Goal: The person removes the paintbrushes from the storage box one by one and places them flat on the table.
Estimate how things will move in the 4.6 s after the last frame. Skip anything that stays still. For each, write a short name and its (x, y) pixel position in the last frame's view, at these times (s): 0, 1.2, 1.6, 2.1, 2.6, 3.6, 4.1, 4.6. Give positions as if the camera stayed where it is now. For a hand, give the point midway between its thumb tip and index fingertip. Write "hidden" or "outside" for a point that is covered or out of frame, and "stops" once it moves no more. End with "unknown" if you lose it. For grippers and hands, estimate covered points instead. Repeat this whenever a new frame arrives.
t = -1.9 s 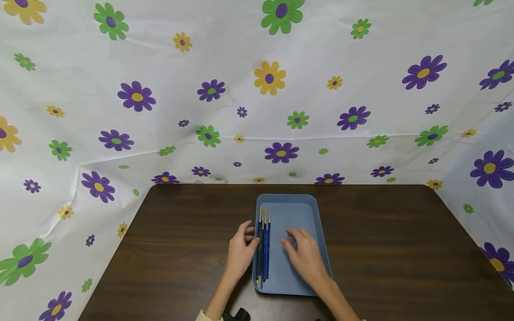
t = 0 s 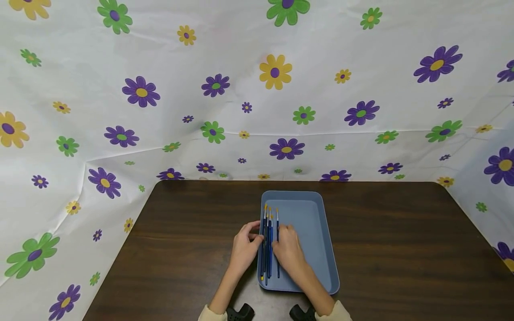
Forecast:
thin blue paintbrush: (278, 243) (284, 245) (285, 244) (288, 238) (305, 229) (327, 223) (335, 224) (341, 229)
right hand: (281, 238) (284, 242) (287, 238) (291, 233) (308, 223) (332, 220) (341, 220) (348, 224)

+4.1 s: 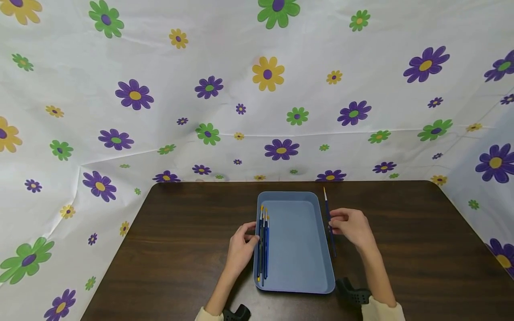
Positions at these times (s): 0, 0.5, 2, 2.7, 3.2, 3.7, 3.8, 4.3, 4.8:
thin blue paintbrush: (330, 224) (336, 228) (342, 238) stops
right hand: (336, 219) (343, 223) (348, 234) (350, 233) (349, 228) (350, 223) (350, 222) (348, 217) (344, 215)

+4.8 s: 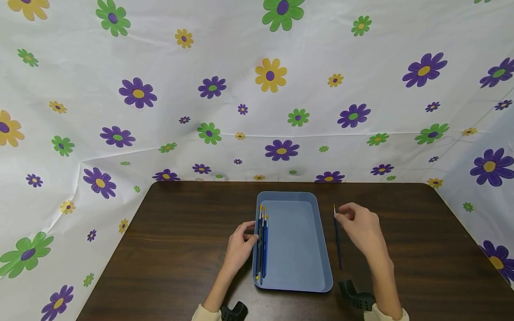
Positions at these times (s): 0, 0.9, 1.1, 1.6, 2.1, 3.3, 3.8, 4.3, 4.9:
right hand: (343, 215) (327, 216) (324, 212) (311, 214) (296, 218) (271, 235) (268, 238) stops

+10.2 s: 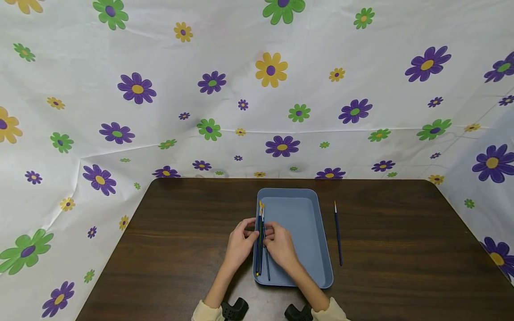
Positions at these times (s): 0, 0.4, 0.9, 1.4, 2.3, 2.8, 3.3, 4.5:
thin blue paintbrush: (265, 243) (267, 242) (267, 243) (269, 242) (268, 241) (270, 240) (281, 232) (316, 220)
right hand: (267, 235) (268, 235) (269, 235) (270, 233) (269, 233) (271, 230) (283, 223) (321, 211)

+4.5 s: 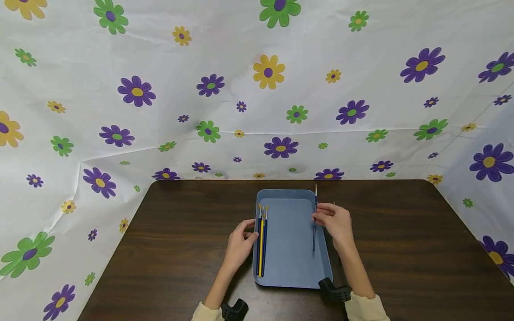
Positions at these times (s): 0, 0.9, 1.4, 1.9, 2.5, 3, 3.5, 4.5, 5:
thin blue paintbrush: (315, 220) (336, 221) (342, 225) (344, 229) stops
right hand: (320, 211) (343, 213) (349, 217) (351, 222) (352, 226) (351, 227) (352, 227) (353, 225) (352, 219)

